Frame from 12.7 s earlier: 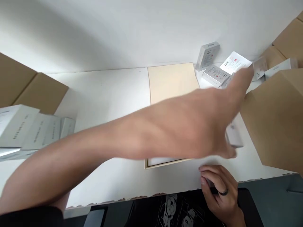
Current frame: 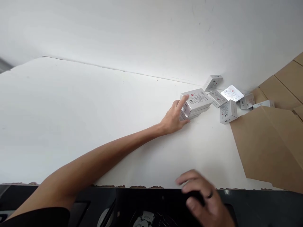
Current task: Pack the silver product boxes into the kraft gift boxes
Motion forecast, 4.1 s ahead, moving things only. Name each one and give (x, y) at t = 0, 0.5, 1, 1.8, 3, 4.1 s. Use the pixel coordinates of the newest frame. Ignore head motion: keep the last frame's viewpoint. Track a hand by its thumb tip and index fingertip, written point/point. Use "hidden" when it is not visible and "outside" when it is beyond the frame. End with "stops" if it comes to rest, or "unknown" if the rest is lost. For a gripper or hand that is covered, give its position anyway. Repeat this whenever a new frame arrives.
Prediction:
silver product box: (228, 112) (227, 111) (224, 112) (227, 139) (108, 125) hidden
left hand: (188, 122)/(187, 96) (187, 121)/(186, 98) (194, 115)/(188, 98) (187, 161)/(192, 146) (113, 129)/(110, 105) unknown
right hand: (184, 206)/(181, 196) (224, 118)/(235, 111) (224, 116)/(233, 109) (231, 147)/(239, 136) (207, 163)/(211, 156) (208, 162)/(209, 155)

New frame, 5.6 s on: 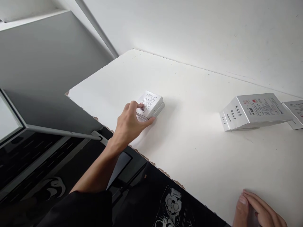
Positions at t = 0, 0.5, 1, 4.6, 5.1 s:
silver product box: (149, 104) (150, 104) (174, 81) hidden (163, 86)
left hand: (155, 118)/(142, 110) (156, 118)/(139, 109) (175, 95)/(165, 77) outside outside

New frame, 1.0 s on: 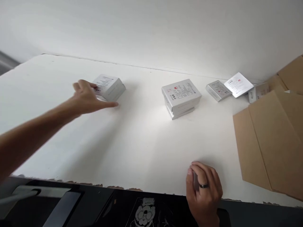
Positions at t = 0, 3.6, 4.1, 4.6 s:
silver product box: (107, 86) hidden (98, 95) (98, 95)
silver product box: (239, 84) (244, 88) (241, 90) (230, 91)
left hand: (117, 102)/(93, 85) (227, 91)/(247, 83) (231, 100)/(247, 86) (227, 99)/(233, 87)
right hand: (191, 169)/(190, 168) (198, 172)/(196, 168) unknown

